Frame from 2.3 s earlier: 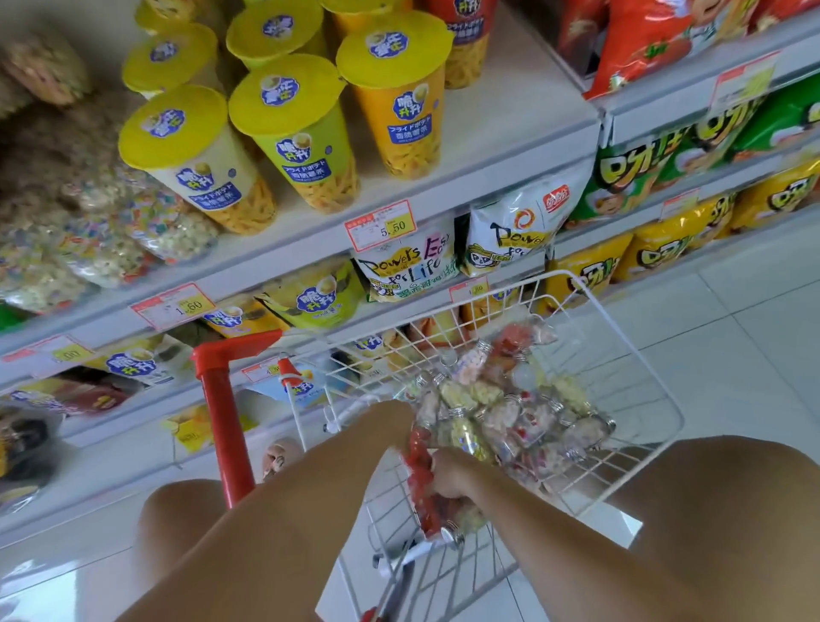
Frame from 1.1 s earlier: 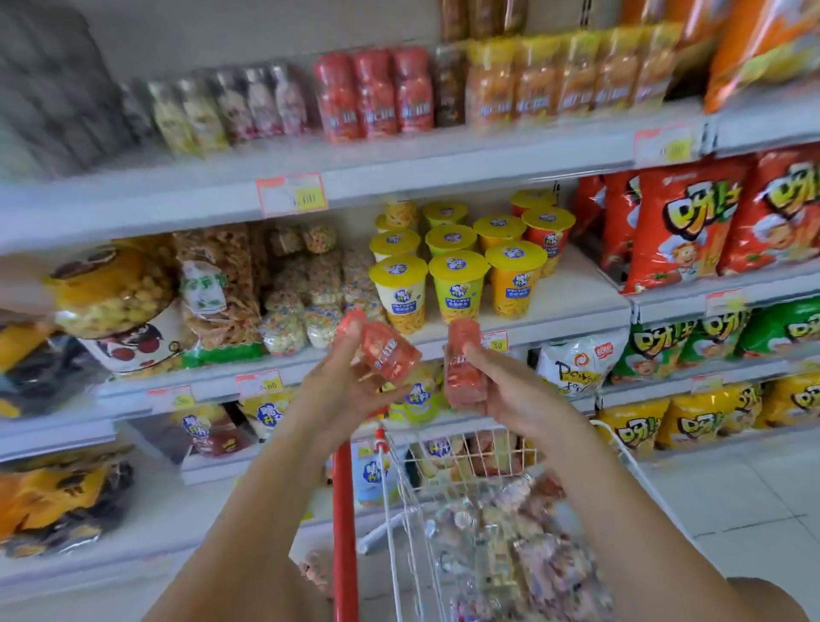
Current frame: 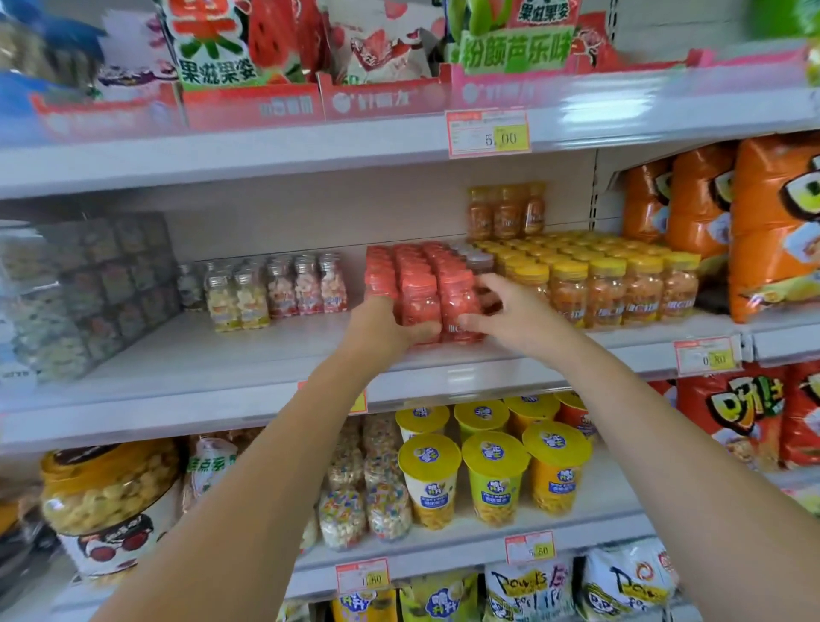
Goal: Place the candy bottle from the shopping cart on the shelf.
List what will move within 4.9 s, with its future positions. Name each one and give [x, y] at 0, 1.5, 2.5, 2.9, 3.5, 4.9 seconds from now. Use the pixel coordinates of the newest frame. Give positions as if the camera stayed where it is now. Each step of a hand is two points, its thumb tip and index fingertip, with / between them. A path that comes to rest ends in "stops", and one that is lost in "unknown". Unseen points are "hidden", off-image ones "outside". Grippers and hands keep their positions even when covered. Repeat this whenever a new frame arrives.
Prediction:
red candy bottle: outside outside outside outside outside [379, 310]
clear bottle of pink candy: hidden hidden outside outside outside [269, 327]
left hand: [438, 321]/[412, 319] outside outside outside [459, 611]/outside [282, 298]/[270, 305]
right hand: [453, 318]/[459, 286] outside outside outside outside [345, 310]/[367, 276]

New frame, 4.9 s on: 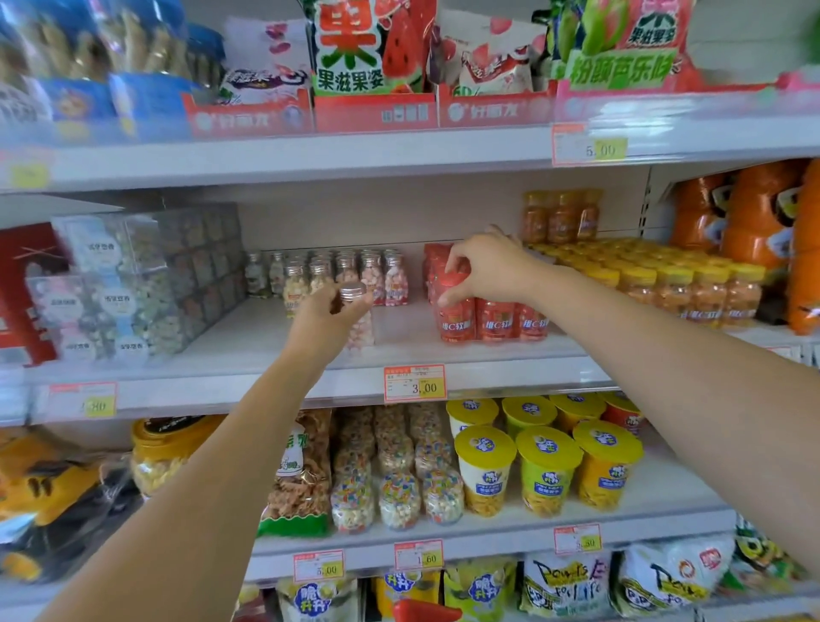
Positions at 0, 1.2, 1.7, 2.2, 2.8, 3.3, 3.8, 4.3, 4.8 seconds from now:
clear bottle of pink candy: [357, 315] [364, 309] [355, 291] [350, 289] [377, 312] stops
clear bottle of pink candy: hidden hidden hidden hidden hidden hidden hidden outside [566, 594]
clear bottle of pink candy: hidden hidden hidden hidden hidden hidden hidden outside [713, 607]
left hand: [375, 289]/[355, 295] [294, 330]/[302, 339] [280, 321]/[293, 325] [278, 316]/[295, 322] outside outside outside outside [569, 562]/[587, 581]
right hand: [431, 303]/[447, 273] [358, 304]/[344, 279] [357, 304]/[362, 288] [358, 302]/[364, 289] [568, 587]/[614, 610] outside outside outside outside/[654, 547]

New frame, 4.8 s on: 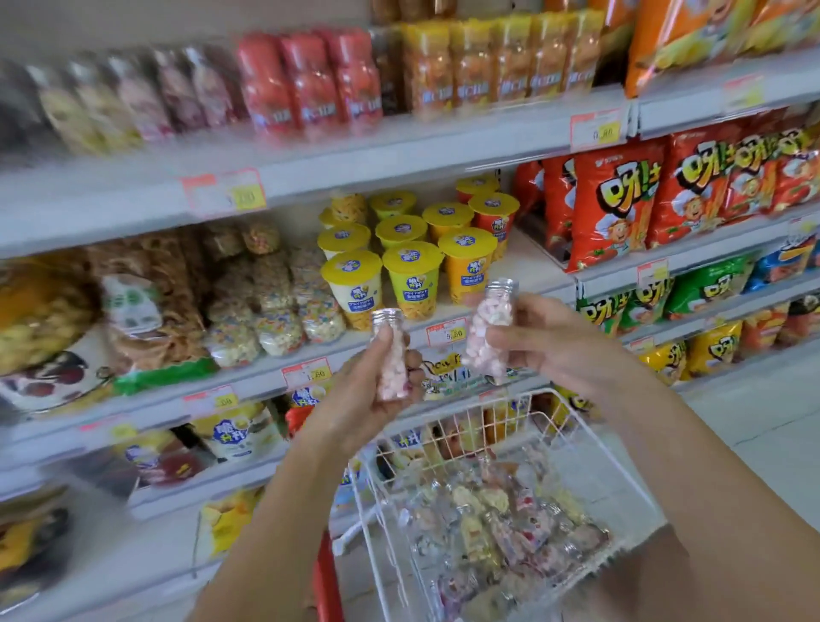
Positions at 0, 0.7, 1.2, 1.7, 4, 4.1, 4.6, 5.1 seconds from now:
clear bottle of pink candy: [391, 355] [35, 81] [140, 122] [175, 107] [171, 87] stops
clear bottle of pink candy: [491, 328] [197, 43] [209, 116] [214, 104] [212, 91] stops
left hand: [391, 329]/[412, 343] outside/[58, 46] [130, 88]/[130, 114] [175, 125]/[158, 120] [169, 103]/[172, 126] [166, 108]/[170, 132] [362, 332]/[326, 367] [471, 509]/[469, 490]
right hand: [485, 335]/[462, 301] [112, 10]/[159, 5] [140, 98]/[173, 71] [197, 88]/[193, 66] [167, 1]/[174, 35] [173, 19]/[183, 51] [376, 265]/[421, 279] [544, 496]/[548, 474]

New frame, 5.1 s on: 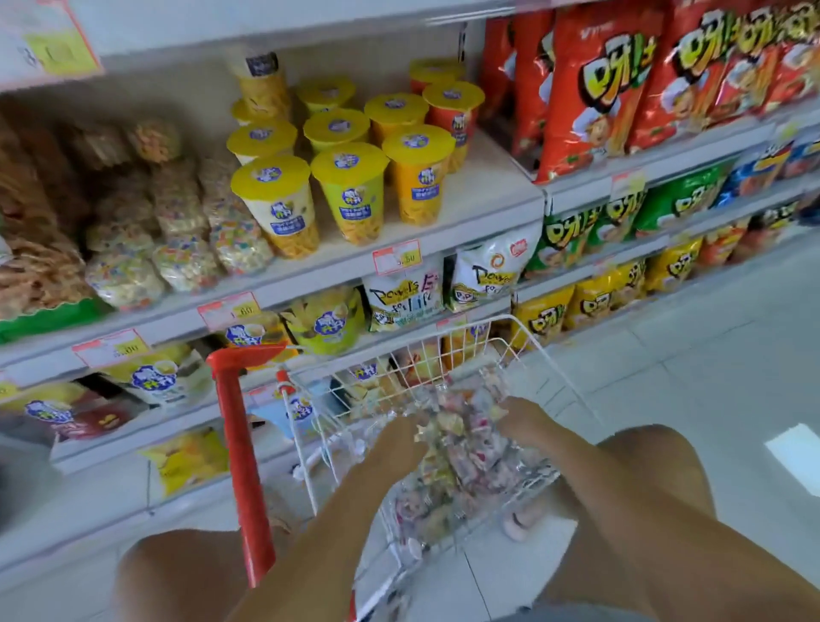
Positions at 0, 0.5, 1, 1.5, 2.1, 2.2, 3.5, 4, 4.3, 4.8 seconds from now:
clear bottle of pink candy: hidden hidden hidden [412, 383] outside outside outside outside stops
clear bottle of pink candy: hidden hidden [520, 433] [475, 326] outside outside outside outside stops
left hand: [426, 442]/[425, 422] [457, 451]/[447, 455] [483, 437]/[460, 449] [405, 334]/[418, 360] outside outside outside [6, 111]/outside [359, 357]/[356, 368] [474, 495]/[460, 494]
right hand: [500, 424]/[505, 401] [494, 435]/[504, 426] [522, 433]/[535, 427] [501, 306]/[493, 319] outside outside outside [19, 26]/[107, 72] [411, 314]/[439, 323] [506, 475]/[515, 477]

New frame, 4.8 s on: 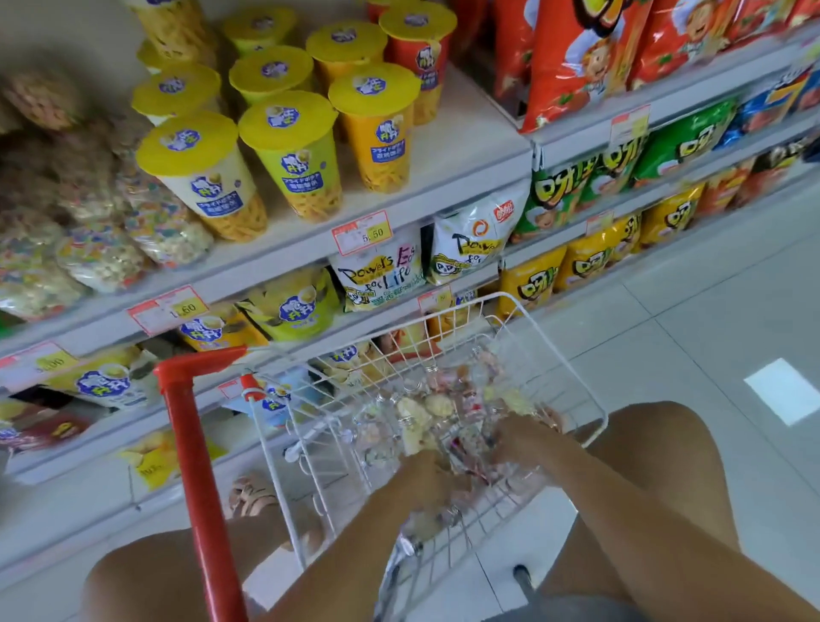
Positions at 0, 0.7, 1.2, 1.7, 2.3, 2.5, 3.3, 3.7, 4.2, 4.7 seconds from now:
clear bottle of pink candy: hidden [390, 394] outside hidden outside outside outside stops
clear bottle of pink candy: hidden [471, 382] outside hidden outside outside outside stops
left hand: [463, 484]/[448, 485] [399, 394]/[384, 389] outside unknown
right hand: [496, 459]/[506, 459] [461, 385]/[472, 371] outside unknown

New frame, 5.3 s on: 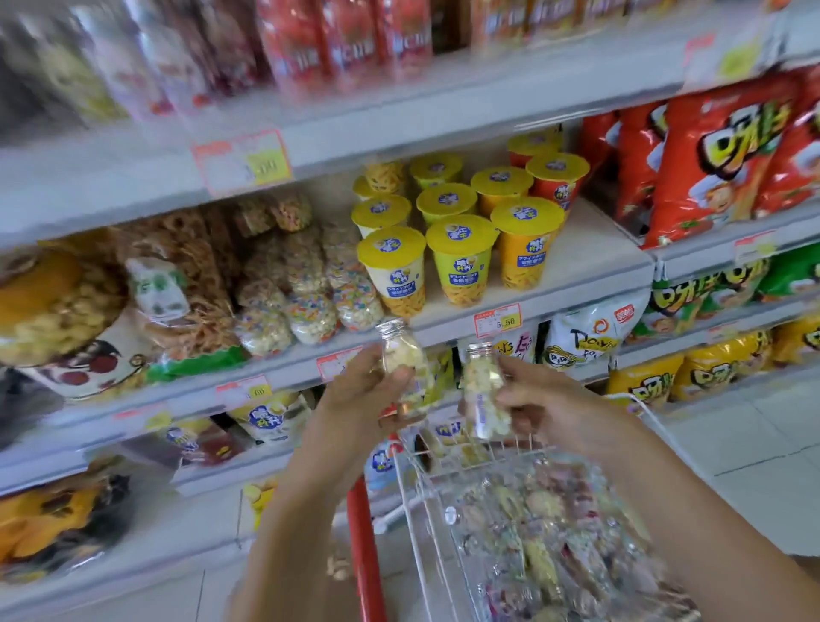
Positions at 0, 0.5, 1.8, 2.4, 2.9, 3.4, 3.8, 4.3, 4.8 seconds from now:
clear bottle of yellow candy: [406, 367] outside [38, 98] [44, 98] [61, 83] [48, 75] [48, 75] hidden hidden
clear bottle of yellow candy: [484, 390] [107, 4] [60, 77] [85, 71] [87, 67] [88, 67] [88, 67] hidden hidden
left hand: [407, 373]/[408, 346] outside [31, 108]/[32, 93] [33, 108]/[40, 98] [63, 109]/[50, 99] [8, 62]/outside [357, 301]/[325, 353] [505, 510]/[492, 485] [523, 568]/[542, 529]
right hand: [495, 409]/[466, 384] [11, 36]/[76, 15] outside/[41, 26] [31, 35]/[48, 7] [74, 17]/[65, 5] outside [375, 271]/[419, 278] [612, 497]/[614, 482] [566, 553]/[585, 543]

